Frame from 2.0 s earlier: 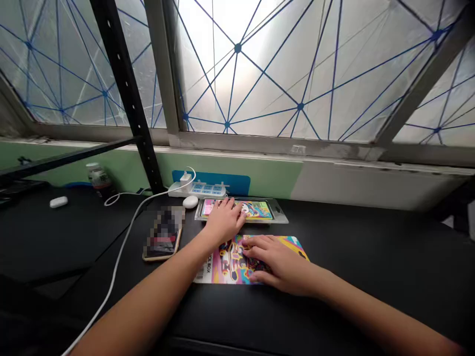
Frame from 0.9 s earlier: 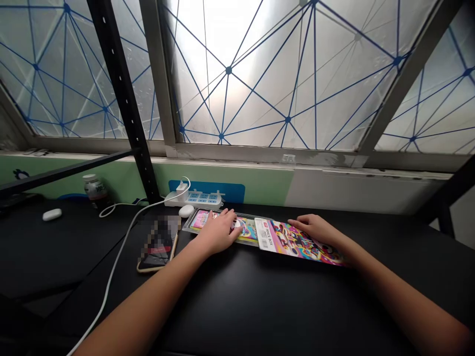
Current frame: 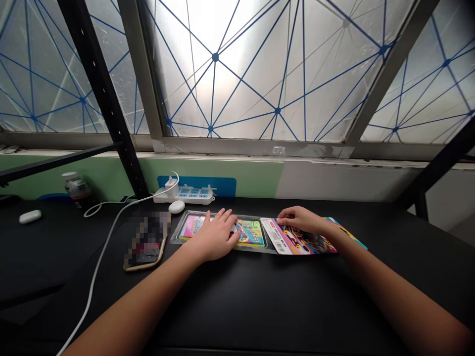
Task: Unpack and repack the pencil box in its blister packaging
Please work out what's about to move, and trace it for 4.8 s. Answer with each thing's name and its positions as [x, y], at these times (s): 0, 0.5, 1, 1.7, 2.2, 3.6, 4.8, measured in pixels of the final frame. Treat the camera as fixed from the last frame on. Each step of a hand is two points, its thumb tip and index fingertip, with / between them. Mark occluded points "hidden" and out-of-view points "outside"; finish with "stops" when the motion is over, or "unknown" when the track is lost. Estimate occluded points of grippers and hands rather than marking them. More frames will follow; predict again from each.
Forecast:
colorful printed backing card: [310, 237] [310, 233] [312, 234] [285, 239] [278, 240] [242, 228] [245, 209]
green cartoon pencil box: [223, 231] [222, 230] [222, 230] [236, 232] [222, 235] [239, 227] [243, 215]
clear plastic blister tray: [225, 232] [224, 232] [224, 231] [234, 236] [220, 239] [242, 227] [245, 217]
left hand: [241, 232]/[239, 221] [240, 232]/[238, 221] [241, 231]/[238, 221] [231, 211]/[229, 207] [223, 201]/[226, 204] [245, 238]/[237, 230] [237, 221]/[234, 197]
right hand: [276, 222]/[279, 224] [275, 219]/[276, 220] [275, 218]/[278, 221] [258, 220]/[261, 224] [247, 233]/[247, 218] [242, 241]/[240, 237] [254, 222]/[253, 203]

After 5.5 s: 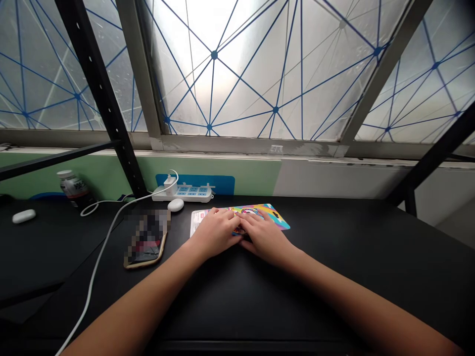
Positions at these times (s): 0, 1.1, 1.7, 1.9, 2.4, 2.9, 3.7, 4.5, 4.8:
colorful printed backing card: [239, 221] [266, 219] [289, 219] [292, 216] [263, 239] [235, 247] [241, 246] stops
green cartoon pencil box: hidden [224, 225] [229, 221] [230, 217] [229, 215] [235, 216] [236, 216] [245, 229] [244, 252]
clear plastic blister tray: hidden [223, 226] [226, 218] [226, 213] [229, 212] [234, 214] [234, 214] [230, 211] [230, 211]
left hand: [240, 233]/[239, 227] [239, 236]/[229, 207] [234, 224]/[227, 208] [229, 220]/[224, 206] [225, 215]/[222, 206] [227, 218]/[227, 209] [233, 243]/[229, 209] [221, 231]/[223, 220] [217, 281]/[219, 251]
right hand: [241, 238]/[234, 223] [244, 245]/[241, 218] [279, 232]/[262, 220] [286, 229]/[268, 217] [268, 261]/[241, 240] [212, 263]/[201, 248] [244, 221]/[244, 210] [278, 240]/[267, 229] [279, 272]/[272, 258]

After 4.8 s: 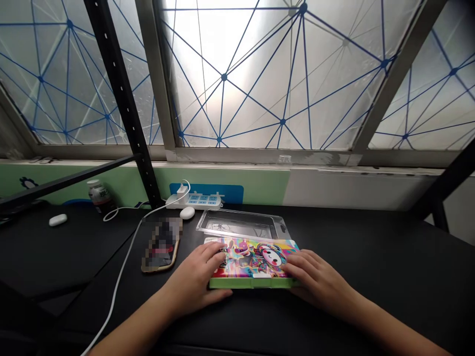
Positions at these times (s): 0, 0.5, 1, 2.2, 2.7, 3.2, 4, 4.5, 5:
colorful printed backing card: [251, 263] [251, 263] [251, 263] [251, 263] [251, 263] [251, 263] [251, 263] [251, 263] [253, 250]
green cartoon pencil box: [254, 263] [260, 267] [261, 259] [257, 259] [256, 257] [262, 268] [259, 240] [239, 224] [235, 221]
clear plastic blister tray: [243, 225] [243, 225] [243, 225] [243, 225] [243, 225] [243, 225] [243, 225] [243, 225] [239, 216]
left hand: [227, 291]/[229, 260] [225, 288]/[222, 236] [229, 276]/[222, 243] [223, 278]/[220, 232] [223, 258]/[230, 243] [224, 274]/[223, 238] [224, 251]/[218, 218] [224, 224]/[211, 213] [246, 219]/[236, 209]
right hand: [290, 286]/[282, 270] [294, 248]/[287, 245] [310, 269]/[292, 251] [253, 249]/[255, 248] [261, 244]/[259, 243] [320, 320]/[294, 245] [291, 257]/[288, 223] [259, 231]/[255, 212] [242, 280]/[233, 254]

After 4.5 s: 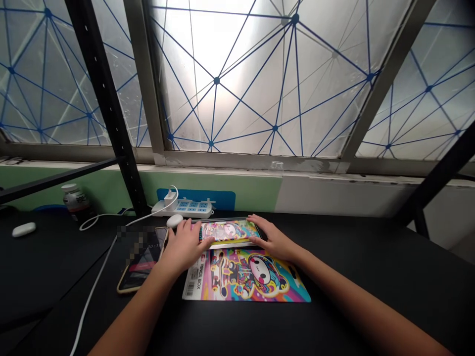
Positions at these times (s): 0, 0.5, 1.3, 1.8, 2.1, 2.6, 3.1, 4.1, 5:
colorful printed backing card: [246, 274] [244, 273] [253, 290] [303, 251] [308, 252] [305, 254] [299, 258] [264, 251] [257, 247]
green cartoon pencil box: [230, 232] [226, 230] [227, 228] [221, 243] [220, 243] [221, 244] [244, 250] hidden hidden
clear plastic blister tray: [229, 231] [228, 230] [230, 226] [224, 235] [225, 238] [227, 239] [245, 239] [240, 256] [256, 239]
left hand: [213, 234]/[201, 220] [237, 228]/[227, 216] [238, 228]/[231, 215] [233, 246]/[228, 229] [232, 247]/[227, 229] [232, 247]/[227, 230] [231, 229]/[235, 226] [235, 242]/[231, 226] [231, 240]/[229, 216]
right hand: [250, 240]/[247, 220] [231, 298]/[222, 268] [236, 263]/[246, 262] [284, 232]/[298, 242] [276, 234]/[283, 238] [271, 232]/[280, 237] [272, 237]/[282, 243] [233, 239]/[233, 226] [269, 244]/[277, 232]

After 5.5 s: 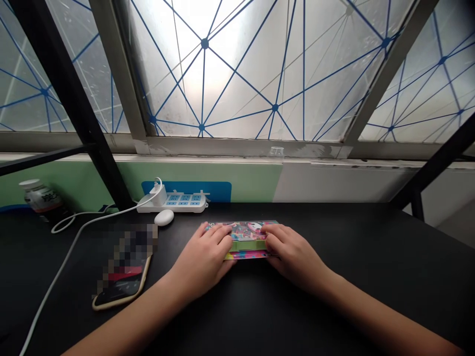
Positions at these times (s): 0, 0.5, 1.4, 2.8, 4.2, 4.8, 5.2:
colorful printed backing card: [245, 254] [242, 263] [246, 221] [270, 236] [309, 242] [305, 236] [330, 230]
green cartoon pencil box: [245, 237] [242, 241] [247, 235] [220, 244] [243, 243] [230, 237] [225, 227]
clear plastic blister tray: [245, 239] [243, 246] [252, 240] [218, 250] [255, 263] [231, 250] [231, 240]
left hand: [232, 255]/[232, 247] [228, 256]/[227, 227] [227, 239]/[228, 211] [241, 265]/[227, 225] [246, 270]/[233, 227] [234, 259]/[229, 227] [218, 237]/[218, 221]
right hand: [269, 249]/[267, 252] [258, 260]/[254, 235] [268, 247]/[271, 218] [276, 248]/[269, 227] [281, 262]/[275, 249] [270, 251]/[253, 232] [298, 228]/[272, 218]

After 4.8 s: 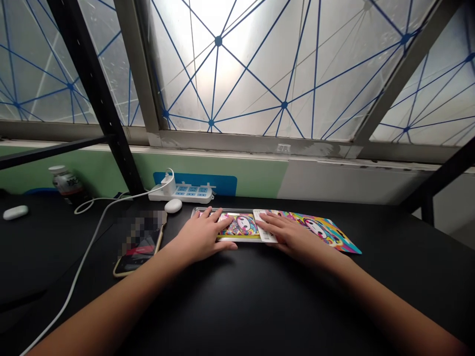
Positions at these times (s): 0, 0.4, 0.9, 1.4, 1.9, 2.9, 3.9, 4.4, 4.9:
colorful printed backing card: [306, 230] [330, 226] [262, 282] [246, 264] stops
green cartoon pencil box: [234, 226] [230, 218] [236, 220] [244, 222] [238, 221] [237, 221] [256, 266] [259, 268] [257, 263]
clear plastic blister tray: [236, 227] [236, 221] [244, 224] [252, 223] [243, 226] stops
left hand: [237, 245]/[233, 218] [223, 226]/[223, 212] [229, 227]/[224, 211] [230, 234]/[229, 215] [231, 232]/[229, 212] [222, 222]/[219, 202] [207, 284]/[215, 239] [208, 291]/[203, 226] [206, 267]/[213, 248]
right hand: [271, 242]/[255, 224] [300, 223]/[275, 212] [216, 313]/[210, 282] [222, 259]/[224, 262] [253, 226]/[253, 214] [256, 226]/[257, 211] [295, 298]/[283, 258] [302, 239]/[290, 244] [296, 278]/[288, 254]

